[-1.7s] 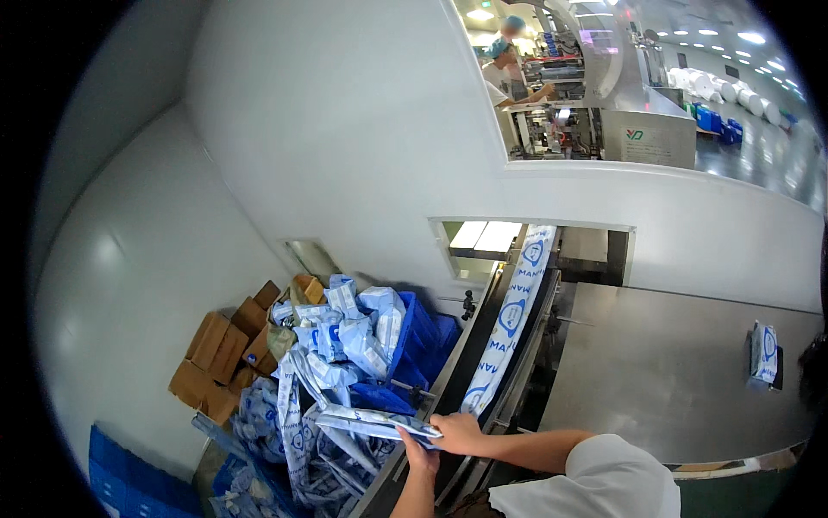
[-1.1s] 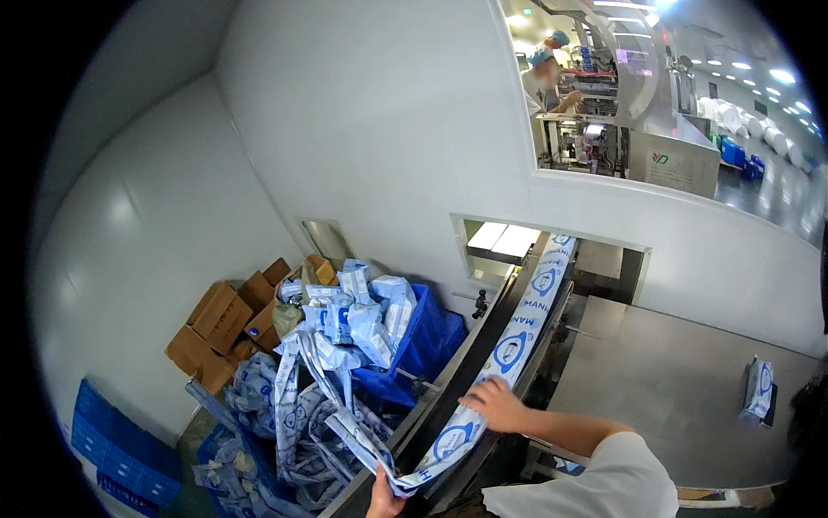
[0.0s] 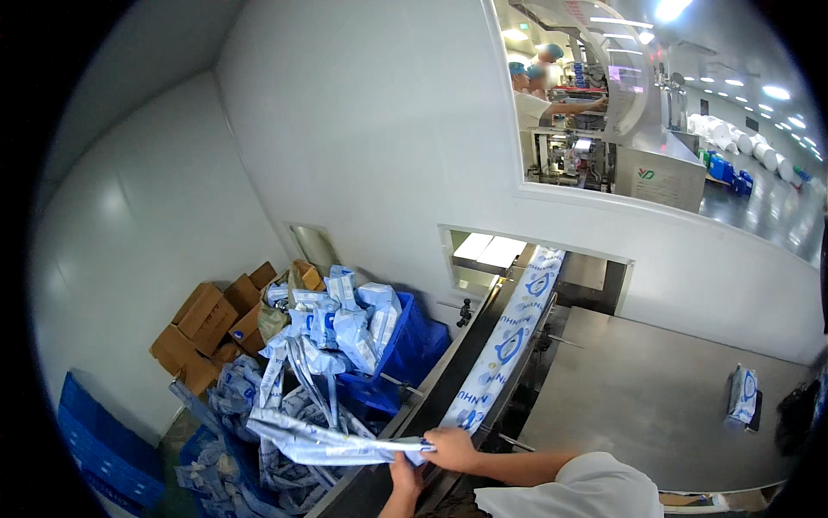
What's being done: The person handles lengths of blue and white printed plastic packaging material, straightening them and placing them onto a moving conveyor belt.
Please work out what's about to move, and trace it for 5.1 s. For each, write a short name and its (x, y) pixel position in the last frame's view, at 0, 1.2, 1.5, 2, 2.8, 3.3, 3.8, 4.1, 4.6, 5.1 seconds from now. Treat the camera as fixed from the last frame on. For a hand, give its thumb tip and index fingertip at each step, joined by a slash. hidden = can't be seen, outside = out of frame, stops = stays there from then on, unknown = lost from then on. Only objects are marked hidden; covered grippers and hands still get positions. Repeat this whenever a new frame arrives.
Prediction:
long blue and white printed plastic film strip: (411, 448) (405, 416) (413, 425) (399, 460) (375, 404) (412, 392) (397, 443) (420, 433) (403, 406) (407, 424)
left hand: (397, 446)/(408, 442) (286, 409)/(302, 402) (389, 420)/(398, 413) (374, 456)/(384, 452) (272, 416)/(281, 414) (404, 397)/(414, 393) (378, 458)/(389, 459) (357, 477)/(368, 478) (282, 404)/(303, 399) (390, 423)/(396, 418)
right hand: (423, 453)/(432, 444) (438, 413)/(444, 409) (420, 421)/(430, 421) (403, 471)/(404, 457) (456, 385)/(465, 383) (429, 386)/(433, 390) (418, 459)/(408, 444) (475, 387)/(463, 377) (443, 397)/(452, 393) (417, 428)/(426, 418)

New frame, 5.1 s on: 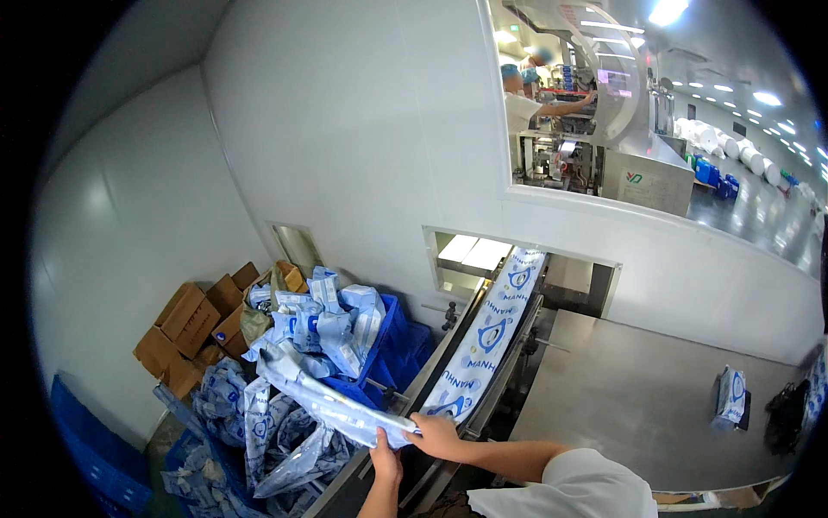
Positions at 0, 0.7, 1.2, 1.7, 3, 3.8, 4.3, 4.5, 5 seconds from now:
long blue and white printed plastic film strip: (395, 430) (408, 446) (379, 409) (388, 462) (397, 443) (402, 458) (382, 426) (384, 447) (410, 451)
left hand: (378, 429)/(383, 424) (332, 467)/(338, 460) (324, 433)/(342, 423) (362, 457)/(363, 452) (388, 441)/(395, 438) (322, 472)/(339, 473) (360, 433)/(371, 426) (366, 445)/(370, 440) (330, 475)/(338, 471)
right hand: (405, 434)/(414, 424) (467, 410)/(457, 402) (408, 413)/(428, 421) (405, 470)/(401, 451) (407, 444)/(420, 441) (456, 417)/(455, 412) (402, 418)/(422, 425) (395, 444)/(411, 446) (459, 414)/(447, 407)

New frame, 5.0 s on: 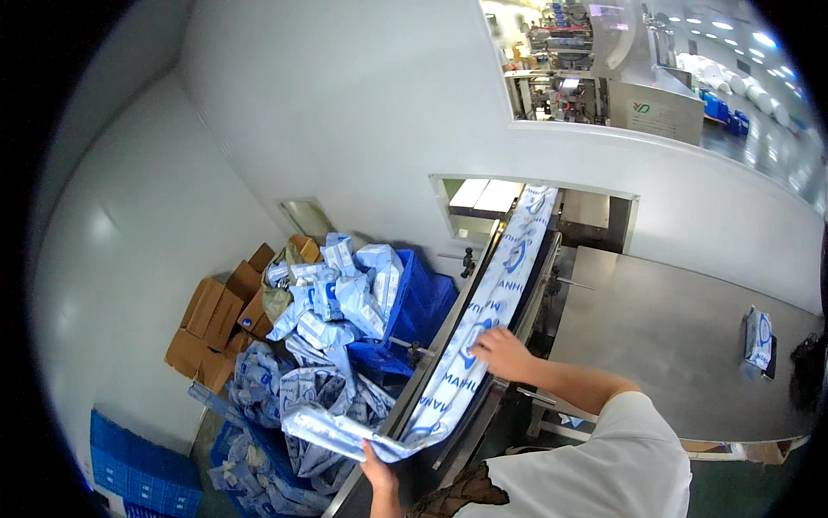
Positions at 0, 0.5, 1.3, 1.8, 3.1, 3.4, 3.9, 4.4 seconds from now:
long blue and white printed plastic film strip: (440, 408) (404, 376) (441, 423) (440, 419) (414, 403) (391, 400) (402, 398) (399, 433)
left hand: (363, 441)/(371, 436) (306, 404)/(323, 391) (394, 426)/(396, 420) (366, 444)/(377, 444) (344, 444)/(355, 436) (314, 434)/(328, 428) (388, 425)/(397, 406) (379, 438)/(386, 431)
right hand: (486, 365)/(473, 358) (451, 364)/(463, 364) (476, 408)/(460, 400) (476, 382)/(479, 377) (485, 346)/(481, 340) (453, 363)/(464, 357) (423, 382)/(437, 382) (419, 436)/(411, 423)

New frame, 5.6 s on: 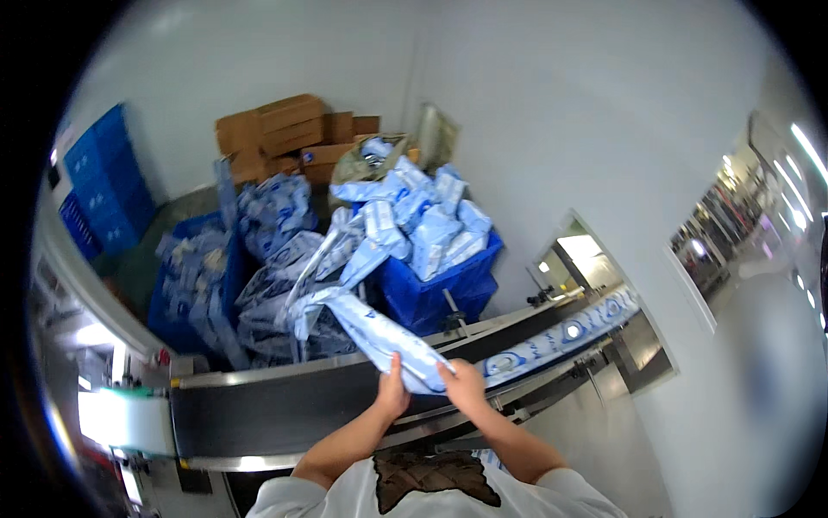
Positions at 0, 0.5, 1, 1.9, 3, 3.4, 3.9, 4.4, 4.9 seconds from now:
long blue and white printed plastic film strip: (424, 369) (424, 377) (421, 332) (407, 384) (408, 362) (417, 391) (400, 354) (386, 343) (409, 352)
left hand: (393, 353)/(406, 351) (331, 340)/(347, 336) (302, 246)/(308, 247) (362, 346)/(370, 351) (391, 352)/(408, 355) (332, 348)/(358, 348) (288, 310)/(317, 311) (271, 288)/(285, 297) (386, 356)/(402, 348)
right hand: (437, 366)/(445, 374) (462, 387)/(462, 371) (463, 358)/(470, 364) (424, 405)/(427, 386) (419, 363)/(424, 364) (479, 391)/(475, 367) (481, 358)/(487, 346) (469, 370)/(477, 369) (428, 347)/(428, 356)

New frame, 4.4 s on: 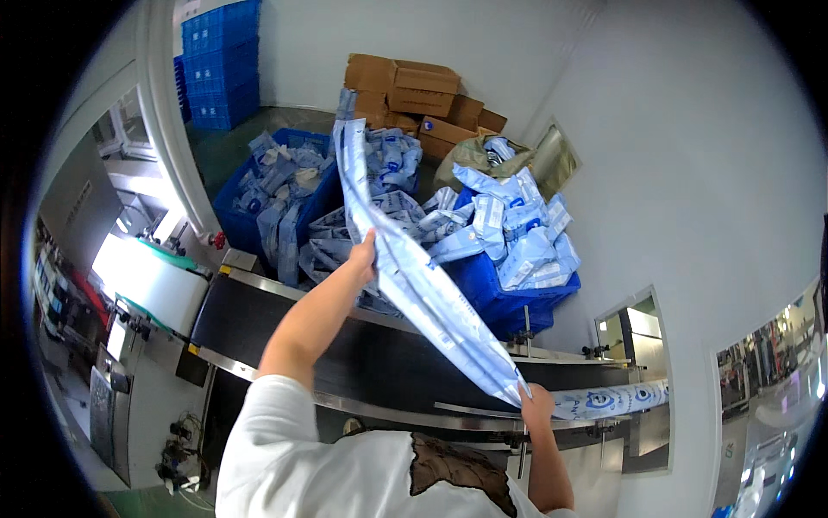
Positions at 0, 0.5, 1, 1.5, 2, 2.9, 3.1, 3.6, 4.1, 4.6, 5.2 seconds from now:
long blue and white printed plastic film strip: (459, 330) (479, 348) (458, 385) (473, 366) (492, 355) (478, 385) (496, 380) (498, 344) (485, 359) (496, 386) (510, 343)
left hand: (374, 230)/(379, 244) (460, 342)/(472, 342) (420, 344)/(428, 350) (402, 288)/(402, 291) (462, 316)/(468, 320) (410, 336)/(418, 336) (392, 316)/(405, 319) (425, 262)/(442, 260) (475, 332)/(484, 341) (427, 319)/(436, 328) (453, 286)/(464, 289)
right hand: (519, 388)/(523, 390) (499, 351)/(491, 359) (478, 403)/(487, 378) (542, 406)/(546, 396) (525, 387)/(525, 394) (522, 407)/(526, 386) (555, 406)/(558, 397) (523, 382)/(528, 375) (487, 372)/(493, 376) (553, 407)/(559, 392) (533, 367)/(528, 379)

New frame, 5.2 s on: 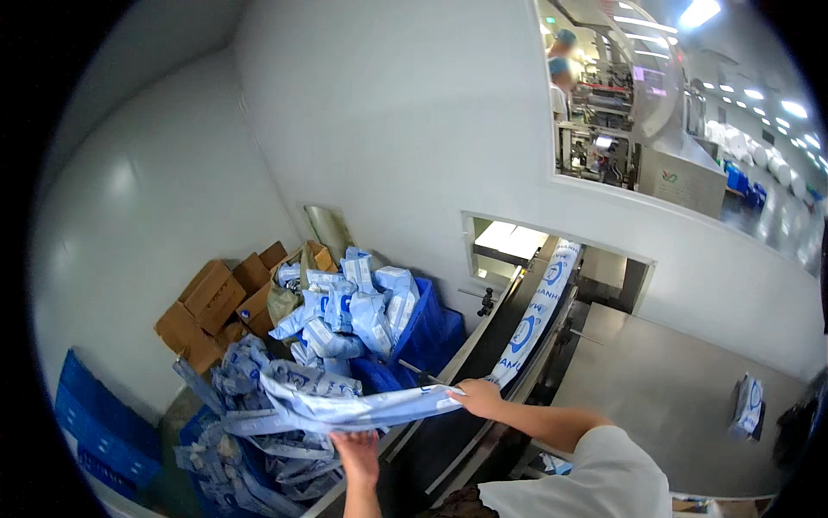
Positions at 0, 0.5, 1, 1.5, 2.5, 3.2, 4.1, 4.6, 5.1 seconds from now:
long blue and white printed plastic film strip: (411, 405) (428, 435) (446, 433) (402, 408) (434, 426) (428, 413) (443, 450) (427, 416) (438, 422)
left hand: (330, 433)/(346, 417) (394, 428)/(396, 420) (361, 446)/(364, 439) (338, 426)/(353, 410) (355, 466)/(368, 457) (382, 430)/(398, 420) (374, 457)/(390, 450) (305, 422)/(330, 419) (421, 423)/(424, 415)
right hand: (448, 393)/(463, 397) (428, 437)/(442, 433) (509, 391)/(500, 381) (449, 396)/(462, 393) (506, 374)/(495, 361) (469, 395)/(481, 393) (480, 434)/(461, 411) (482, 399)/(483, 393) (447, 419)/(461, 417)

